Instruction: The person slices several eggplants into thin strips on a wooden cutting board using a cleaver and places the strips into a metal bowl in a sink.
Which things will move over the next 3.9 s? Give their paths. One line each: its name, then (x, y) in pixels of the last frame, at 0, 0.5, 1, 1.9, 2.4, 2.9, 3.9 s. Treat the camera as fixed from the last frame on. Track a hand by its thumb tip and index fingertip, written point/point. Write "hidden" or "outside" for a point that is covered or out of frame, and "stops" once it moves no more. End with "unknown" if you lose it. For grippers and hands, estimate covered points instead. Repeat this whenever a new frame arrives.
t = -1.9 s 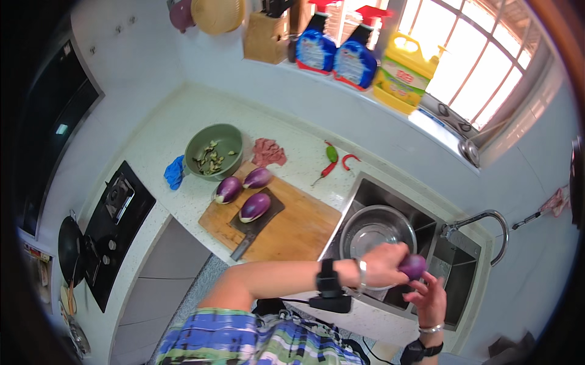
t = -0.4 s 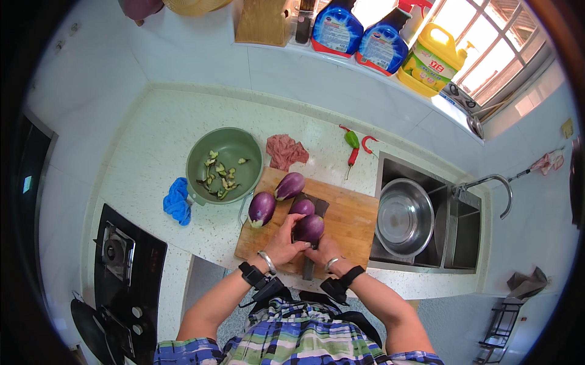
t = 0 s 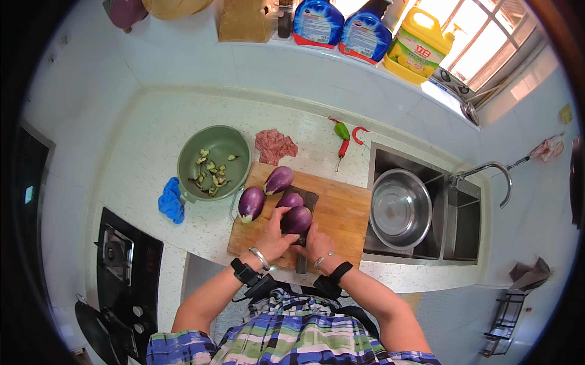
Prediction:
dark purple eggplant: (296, 220) (301, 218) (319, 232) (318, 232) (315, 242) stops
large purple eggplant: (291, 202) (291, 202) (291, 202) (291, 202) (291, 202) (291, 202) (307, 208)
dark steel cleaver: (305, 210) (338, 222) (357, 236) (335, 221) (338, 220) (356, 218) (374, 225)
left hand: (296, 237)/(290, 210) (298, 229)/(292, 206) (323, 241)/(311, 226) (321, 240)/(311, 228) (309, 232)/(313, 211) (242, 174)/(250, 173) (303, 219)/(297, 193)
right hand: (294, 248)/(314, 229) (342, 248)/(340, 243) (360, 261)/(360, 253) (342, 249)/(344, 245) (352, 246)/(350, 237) (361, 247)/(362, 248) (370, 254)/(370, 250)

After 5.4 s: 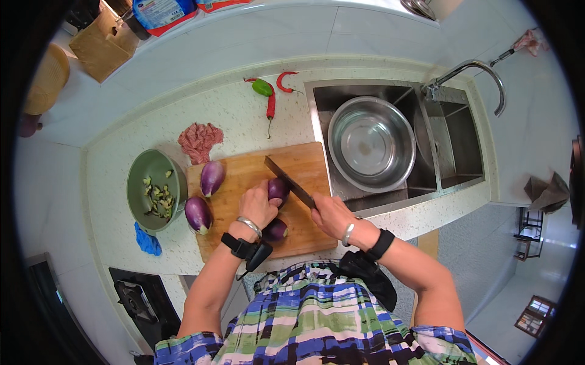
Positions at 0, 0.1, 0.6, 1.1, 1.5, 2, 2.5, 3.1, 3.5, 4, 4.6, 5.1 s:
dark purple eggplant: (273, 230) (273, 230) (273, 230) (273, 230) (273, 230) (276, 223) (224, 200) (229, 206) stops
large purple eggplant: (277, 190) (278, 189) (274, 195) (272, 198) stops
plump purple eggplant: (198, 214) (198, 214) (198, 214) (198, 214) (198, 214) (198, 214) (198, 214) (216, 229) (252, 245) (252, 244) (249, 249) (237, 259)
dark steel cleaver: (288, 180) (281, 176) (292, 171) (346, 177) (346, 182) (320, 192) (333, 194) (299, 220) (276, 233) (267, 234) (249, 229) (256, 235)
left hand: (277, 199)/(271, 188) (278, 199)/(270, 189) (273, 184)/(265, 168) (301, 168)/(300, 164) (175, 176)/(160, 160) (279, 226)/(278, 211) (239, 203)/(219, 190) (229, 231)/(200, 215) (262, 252)/(241, 228) (263, 254)/(241, 231) (262, 254)/(242, 234) (250, 262)/(232, 241)
right hand: (314, 208)/(315, 204) (307, 204)/(309, 201) (323, 202)/(321, 192) (364, 212)/(361, 201) (363, 214)/(361, 210) (343, 222)/(341, 215) (352, 226)/(349, 221) (332, 246)/(328, 237) (310, 255)/(302, 243) (302, 252)/(297, 244) (286, 243)/(284, 237) (297, 251)/(288, 240)

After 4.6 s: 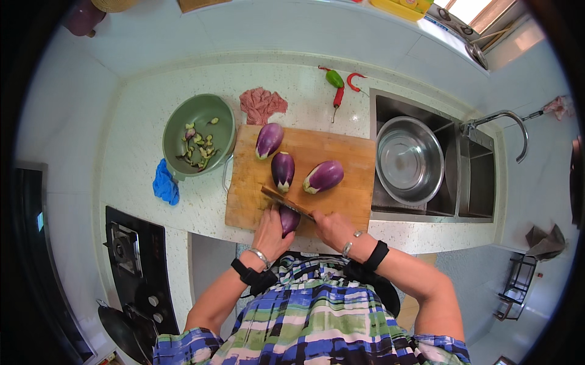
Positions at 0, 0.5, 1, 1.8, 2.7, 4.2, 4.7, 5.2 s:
large purple eggplant: (324, 177) (324, 177) (324, 177) (324, 177) (332, 179) hidden (251, 188) (251, 188)
plump purple eggplant: (287, 220) (277, 224) (246, 159) (240, 159) stops
light purple eggplant: (269, 141) (269, 141) (269, 141) (269, 141) (269, 141) (275, 132) (329, 195) (324, 198)
dark steel cleaver: (286, 203) (297, 208) (305, 222) (308, 240) (362, 220) (370, 211) (366, 190) (348, 195)
left hand: (290, 232)/(276, 207) (278, 236)/(270, 208) (248, 173)/(234, 150) (232, 158)/(231, 154) (333, 189)/(333, 166) (281, 143)/(266, 125) (331, 210)/(328, 181) (325, 211)/(321, 185)
right hand: (319, 225)/(319, 220) (334, 233)/(327, 220) (349, 242)/(339, 225) (356, 247)/(339, 234) (389, 253)/(385, 234) (391, 246)/(390, 229) (380, 229)/(380, 216) (365, 227)/(364, 218)

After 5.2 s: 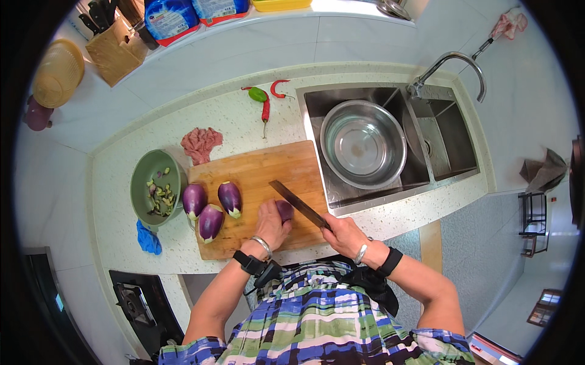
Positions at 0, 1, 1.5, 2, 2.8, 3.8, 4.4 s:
light purple eggplant: (282, 211) (283, 209) (272, 218) (270, 219) (266, 220) (163, 184) (174, 188)
dark steel cleaver: (296, 203) (281, 192) (279, 205) (277, 190) (313, 179) (323, 184) (313, 182)
left hand: (287, 223)/(275, 200) (287, 221)/(275, 206) (274, 224)/(270, 209) (225, 192)/(270, 194) (257, 227)/(254, 215) (171, 186)/(157, 183) (246, 197)/(229, 178)
right hand: (323, 229)/(321, 220) (307, 214)/(308, 210) (316, 223)/(309, 208) (309, 225)/(310, 228) (329, 216)/(329, 218) (341, 221)/(343, 226) (331, 219)/(332, 224)

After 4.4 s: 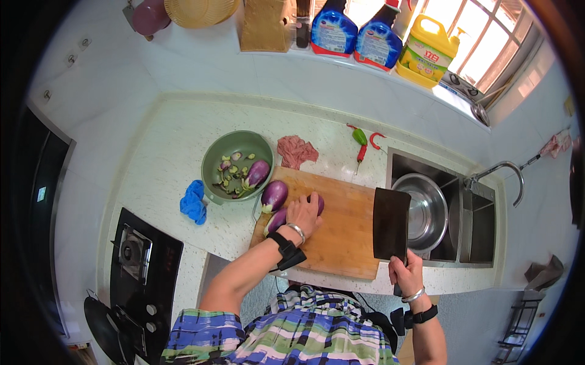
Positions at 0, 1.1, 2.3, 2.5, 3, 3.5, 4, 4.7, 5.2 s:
dark purple eggplant: (314, 204) (244, 155) stops
large purple eggplant: (277, 221) (277, 221) (284, 222) (313, 229) (336, 233) stops
dark steel cleaver: (391, 224) (384, 225) (366, 239) (364, 234) (357, 226) (356, 228) (356, 235) (356, 231) (348, 224)
left hand: (319, 215)/(313, 193) outside (290, 233)/(277, 216) (323, 230)/(305, 219) (343, 232)/(334, 233) (346, 231)/(327, 228) stops
right hand: (394, 258)/(392, 262) (389, 259)/(387, 262) (377, 267)/(374, 261) (373, 262)/(372, 258) (363, 255)/(365, 253) (364, 259)/(366, 254) (364, 263)/(366, 261) (366, 264)/(366, 259) (358, 257)/(360, 255)

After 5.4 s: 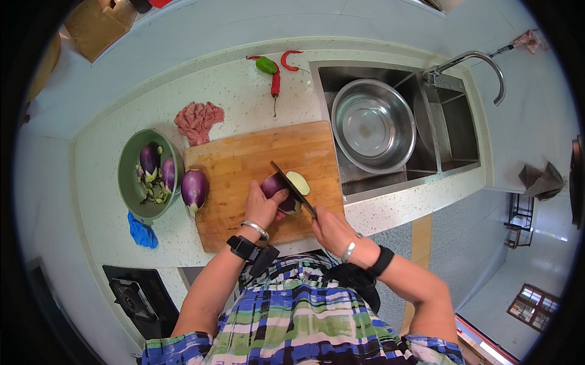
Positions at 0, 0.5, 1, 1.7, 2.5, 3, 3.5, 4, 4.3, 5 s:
dark steel cleaver: (292, 187) (288, 180) (283, 176) (291, 176) (292, 191) (288, 178) (290, 189) (292, 195) (282, 182) (292, 186)
left hand: (285, 189)/(268, 187) (283, 185)/(270, 189) (283, 186)/(269, 187) (281, 187)/(267, 188) (280, 188)/(268, 188) (279, 187)/(265, 185) (280, 188)/(268, 187) (280, 189)/(268, 187) (280, 193)/(267, 192) (284, 193)/(278, 199)
right hand: (314, 218)/(316, 214) (315, 215)/(313, 205) (308, 213)/(311, 208) (310, 208)/(313, 204) (316, 224)/(321, 221) (307, 207)/(312, 203) (315, 223)/(319, 218) (316, 227)/(321, 222) (303, 211)/(310, 206) (313, 218)/(318, 213)

